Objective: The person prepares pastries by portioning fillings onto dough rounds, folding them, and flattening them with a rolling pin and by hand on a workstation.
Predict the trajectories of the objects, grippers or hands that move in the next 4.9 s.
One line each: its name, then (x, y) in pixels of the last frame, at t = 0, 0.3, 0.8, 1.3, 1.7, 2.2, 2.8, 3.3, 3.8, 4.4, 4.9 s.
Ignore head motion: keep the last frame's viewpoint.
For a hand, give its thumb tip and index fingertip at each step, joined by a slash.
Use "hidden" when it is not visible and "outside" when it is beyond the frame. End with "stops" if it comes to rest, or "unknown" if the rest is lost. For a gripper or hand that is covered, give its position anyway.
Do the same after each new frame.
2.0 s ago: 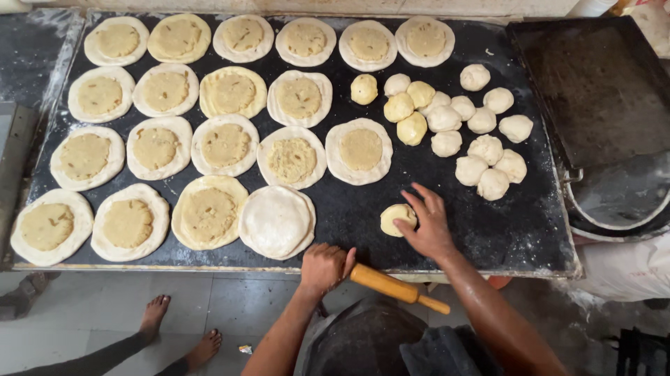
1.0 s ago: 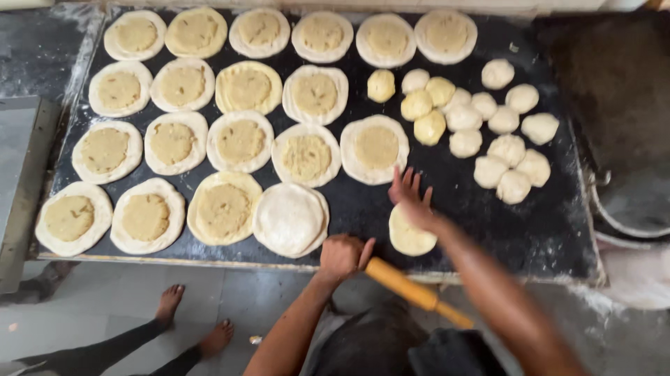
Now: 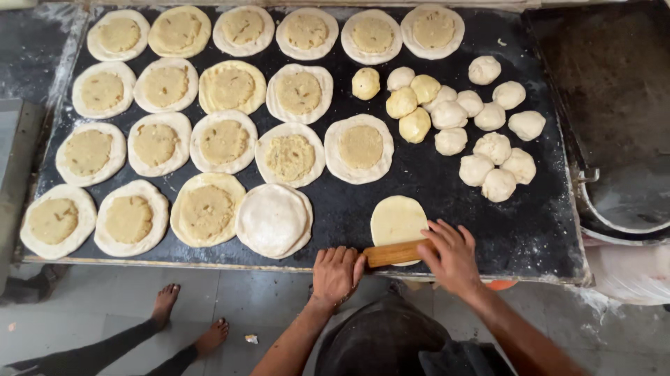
wooden rolling pin: (397, 253) (392, 291) (377, 293) (392, 209) (394, 233) (396, 284) (375, 281) (374, 275) (375, 276) (371, 281) (366, 286)
pale yellow dough piece: (399, 230) (390, 229) (388, 229) (393, 221) (393, 223) (392, 227) (387, 241) (347, 141) stops
pale yellow dough piece: (415, 125) (415, 125) (415, 125) (415, 125) (415, 125) (415, 125) (415, 125) (415, 125) (412, 128) (385, 237) (375, 227)
left hand: (366, 257)/(355, 252) (349, 264)/(339, 275) (340, 262)/(327, 275) (350, 187)/(340, 189) (374, 235)/(346, 200) (359, 253)/(348, 260) (339, 243)/(331, 254) (338, 241)/(330, 253) (337, 239)/(329, 252) (338, 243)/(327, 256) (336, 246)/(327, 257)
right hand: (417, 238)/(422, 219) (379, 214)/(384, 199) (397, 214)/(401, 189) (428, 172)/(429, 170) (419, 218)/(431, 191) (399, 208)/(402, 194) (384, 218)/(380, 211) (383, 135)/(388, 126) (413, 145)/(408, 131) (376, 235)/(377, 228) (377, 204)/(403, 155)

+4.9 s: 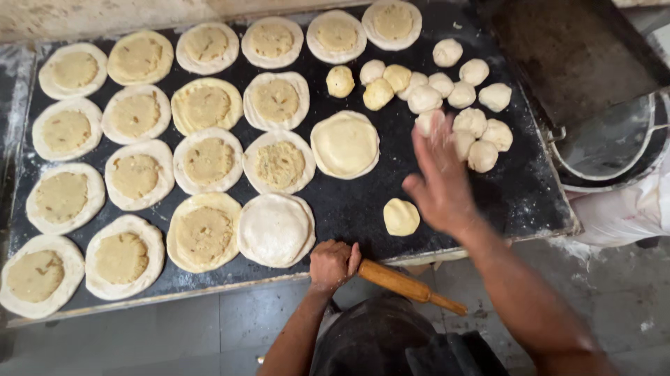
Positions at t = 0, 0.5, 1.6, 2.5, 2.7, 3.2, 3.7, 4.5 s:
wooden rolling pin: (394, 281) (399, 277) (417, 237) (408, 268) (402, 237) (407, 209) (412, 242) (395, 269)
pale yellow dough piece: (401, 217) (405, 215) (411, 215) (401, 218) (402, 218) (408, 212) (408, 216) (381, 220)
left hand: (357, 247)/(349, 259) (360, 245)/(351, 258) (389, 243)/(377, 246) (365, 249)/(354, 264) (362, 231)/(353, 250) (376, 202)/(347, 182) (385, 254)/(370, 244) (360, 243)/(351, 253)
right hand: (400, 193)/(416, 143) (377, 185)/(391, 150) (438, 229)/(437, 209) (422, 199)/(432, 177) (428, 208)/(430, 200) (424, 176)/(436, 155) (432, 213)/(435, 200) (376, 206)/(367, 194)

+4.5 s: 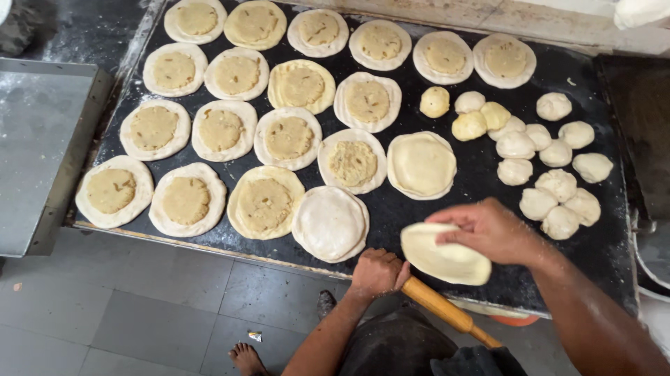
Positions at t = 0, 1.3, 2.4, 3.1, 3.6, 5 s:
wooden rolling pin: (437, 304) (431, 297) (433, 306) (430, 313) (442, 258) (436, 318)
pale yellow dough piece: (445, 253) (352, 163) stops
pale yellow dough piece: (434, 101) (434, 101) (443, 245) (453, 256) (451, 250) (446, 255)
left hand: (409, 265)/(395, 272) (406, 265)/(395, 273) (405, 266)/(393, 272) (405, 266)/(394, 271) (411, 239)/(396, 253) (402, 280)/(385, 293)
right hand: (444, 237)/(436, 222) (336, 180)/(337, 151) (428, 256)/(434, 233) (465, 215)/(508, 174) (468, 240)/(469, 230) (442, 241)/(445, 232)

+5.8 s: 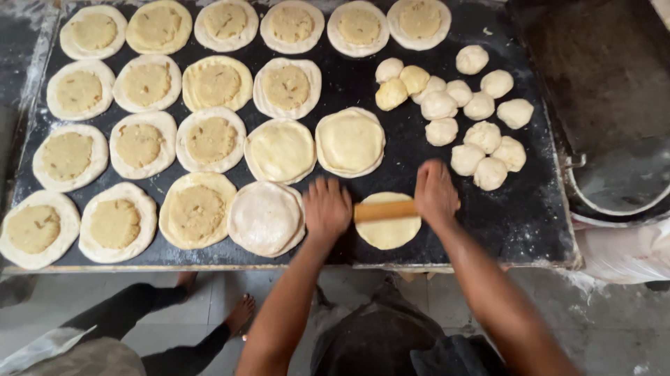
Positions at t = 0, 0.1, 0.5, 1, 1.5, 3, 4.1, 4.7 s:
wooden rolling pin: (388, 210) (388, 194) (390, 231) (390, 280) (373, 268) (376, 263) (366, 279) (389, 222)
pale yellow dough piece: (387, 220) (390, 218) (389, 218) (385, 222) (385, 232) (286, 84) stops
pale yellow dough piece: (392, 94) (392, 94) (392, 94) (392, 94) (392, 94) (388, 104) (385, 221) (390, 221)
left hand: (346, 187)/(335, 189) (347, 172)/(334, 172) (360, 238)/(341, 209) (356, 252)/(344, 259) (340, 236)/(331, 247) (338, 232)/(329, 244) (342, 235)/(331, 246) (350, 202)/(337, 214)
right hand: (423, 166)/(425, 166) (422, 151)/(426, 151) (414, 223)/(424, 197) (385, 201)/(390, 187) (378, 214)/(378, 207) (391, 118)/(379, 98) (378, 175)/(404, 135) (418, 195)/(422, 188)

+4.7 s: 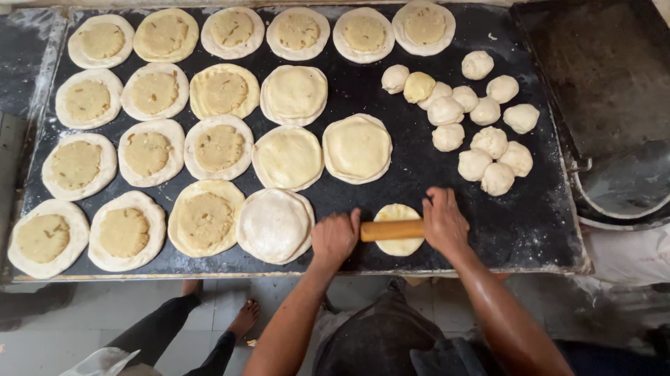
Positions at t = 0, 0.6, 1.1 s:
wooden rolling pin: (396, 230) (399, 254) (391, 298)
left hand: (357, 211)/(344, 223) (369, 261)/(355, 248) (352, 263)/(343, 278)
right hand: (425, 203)/(428, 196) (424, 248)/(427, 224) (387, 220)/(390, 210)

